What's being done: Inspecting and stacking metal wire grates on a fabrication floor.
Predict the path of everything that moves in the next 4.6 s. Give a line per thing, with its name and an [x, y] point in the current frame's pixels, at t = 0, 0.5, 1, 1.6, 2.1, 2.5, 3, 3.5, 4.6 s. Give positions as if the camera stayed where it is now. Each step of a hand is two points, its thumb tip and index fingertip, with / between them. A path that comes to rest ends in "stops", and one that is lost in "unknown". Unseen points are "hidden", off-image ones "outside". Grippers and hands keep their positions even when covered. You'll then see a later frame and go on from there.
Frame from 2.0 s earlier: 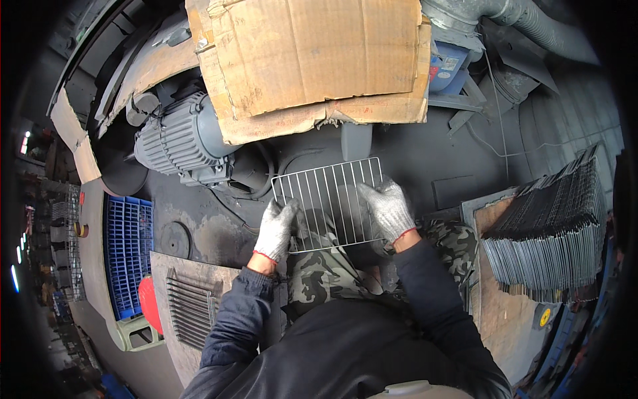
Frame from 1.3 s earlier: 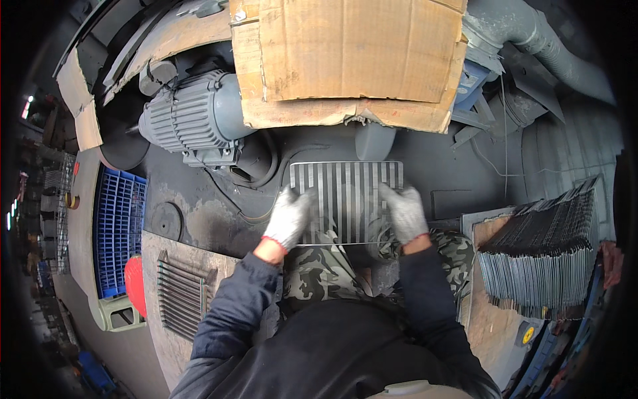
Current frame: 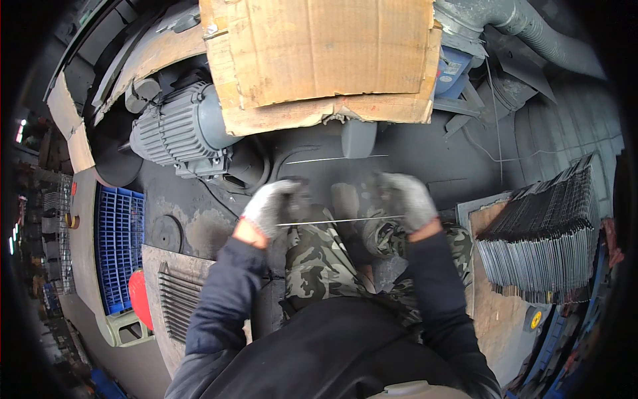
metal wire grate: [339, 190] [303, 200] [261, 258] [374, 199] [373, 199] [385, 198] [374, 198] [355, 198] [313, 187]
left hand: [296, 183]/[304, 184] [265, 205]/[271, 200] [264, 276]/[253, 263] [324, 218]/[291, 200] [337, 202]/[332, 198] [356, 181]/[347, 180] [344, 184]/[337, 183] [327, 183]/[322, 182] [275, 179]/[281, 177]
right hand: [387, 177]/[375, 178] [345, 181]/[335, 183] [299, 260]/[289, 226] [407, 228]/[409, 213] [426, 226]/[433, 212] [419, 190]/[419, 182] [407, 188]/[404, 184] [391, 186]/[390, 185] [361, 173]/[356, 175]

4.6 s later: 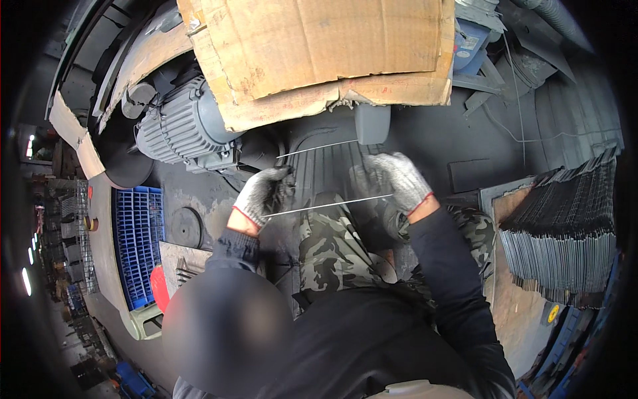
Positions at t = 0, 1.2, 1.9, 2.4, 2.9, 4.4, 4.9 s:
metal wire grate: [324, 178] [328, 229] [353, 227] [346, 232] [337, 187] [615, 241] [608, 234]
left hand: [284, 170]/[290, 168] [282, 245]/[274, 232] [306, 238]/[296, 232] [301, 227]/[303, 215] [281, 189]/[295, 185] [341, 256]/[357, 245] [237, 249]/[241, 237]
right hand: [374, 161]/[369, 163] [376, 226]/[373, 210] [397, 223]/[402, 208] [405, 228]/[399, 204] [397, 163]/[388, 166] unknown

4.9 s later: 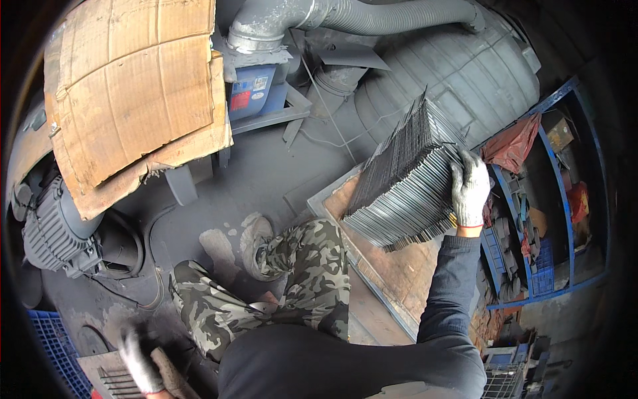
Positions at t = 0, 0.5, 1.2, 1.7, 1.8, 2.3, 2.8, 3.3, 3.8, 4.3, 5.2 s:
metal wire grate: hidden hidden outside [150, 325] [169, 287] [227, 227] [233, 228] [206, 238] [184, 253] [190, 246] [180, 230]
left hand: [130, 334]/[129, 324] outside outside [124, 321]/[104, 305] [132, 301]/[97, 284] [190, 230]/[189, 227] [197, 231]/[194, 233] [171, 239]/[171, 243] [155, 249]/[156, 251] [157, 251]/[158, 253] [148, 237]/[155, 235]
right hand: [454, 164]/[463, 149] [443, 154]/[448, 144] [287, 234]/[289, 205] [169, 303]/[166, 295] [194, 269]/[194, 267] [254, 209]/[250, 207] [255, 208]/[253, 211] [232, 219]/[234, 223] [211, 227]/[218, 233] [214, 222]/[217, 227] [220, 204]/[212, 208]

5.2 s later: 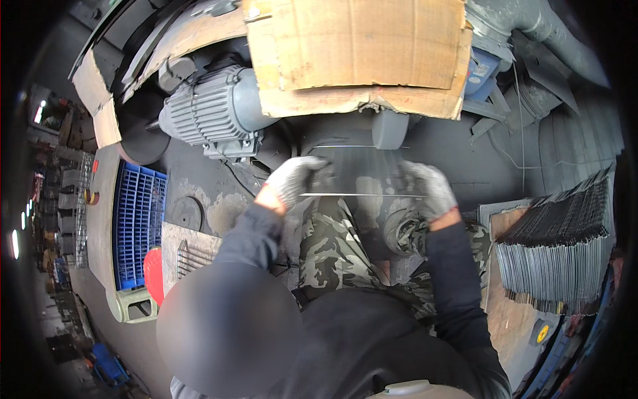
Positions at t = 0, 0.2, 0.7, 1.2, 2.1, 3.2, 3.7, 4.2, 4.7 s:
metal wire grate: [361, 171] [436, 182] [423, 211] [395, 176] [368, 189] [337, 180] [458, 215] [393, 218] [396, 200]
left hand: [323, 160]/[330, 162] [397, 169]/[403, 171] [381, 214]/[386, 197] [358, 193]/[350, 182] [343, 185]/[340, 181] [302, 172]/[308, 175] [422, 216]/[423, 201] [351, 224]/[345, 214] [355, 201]/[349, 189]
right hand: [413, 168]/[403, 166] [481, 183]/[472, 177] [472, 222]/[508, 208] [420, 215]/[431, 197] [403, 184]/[402, 182] [381, 177]/[378, 175] [505, 224]/[505, 205] [439, 231]/[445, 216] [436, 211]/[440, 201]

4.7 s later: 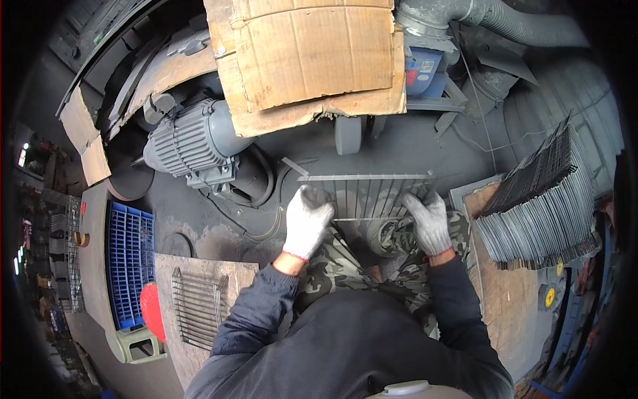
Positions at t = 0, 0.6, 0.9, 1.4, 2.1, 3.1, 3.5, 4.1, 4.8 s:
metal wire grate: [367, 197] [329, 194] [339, 201] [382, 176] [366, 197] [342, 194] [378, 187] [399, 182] [432, 177]
left hand: [330, 204]/[324, 195] [306, 197]/[303, 192] [301, 206]/[295, 198] [327, 216]/[287, 197] [338, 201]/[334, 197] [312, 193]/[309, 193] [348, 183]/[344, 185] [360, 173]/[362, 176] [394, 167]/[398, 164]
right hand: [405, 199]/[407, 190] [358, 177]/[360, 180] [379, 185]/[389, 176] [398, 196]/[400, 184] [399, 187]/[397, 181] [366, 181]/[367, 179] [406, 172]/[404, 168] [436, 175]/[427, 168] [479, 169]/[471, 166]

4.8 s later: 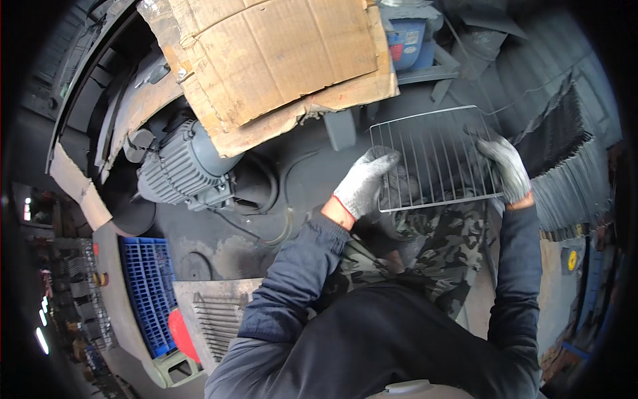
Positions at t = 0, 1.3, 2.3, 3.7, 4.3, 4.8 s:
metal wire grate: [435, 160] [401, 235] [361, 207] [340, 162] [474, 180] [601, 173]
left hand: [392, 156]/[396, 151] [359, 235]/[355, 219] [312, 207]/[326, 205] [295, 160]/[307, 162] [300, 257]/[298, 234] [201, 313]/[199, 318]
right hand: [483, 142]/[474, 140] [444, 235]/[443, 222] [420, 204]/[407, 193] [384, 143]/[377, 149] [554, 202]/[544, 179] unknown

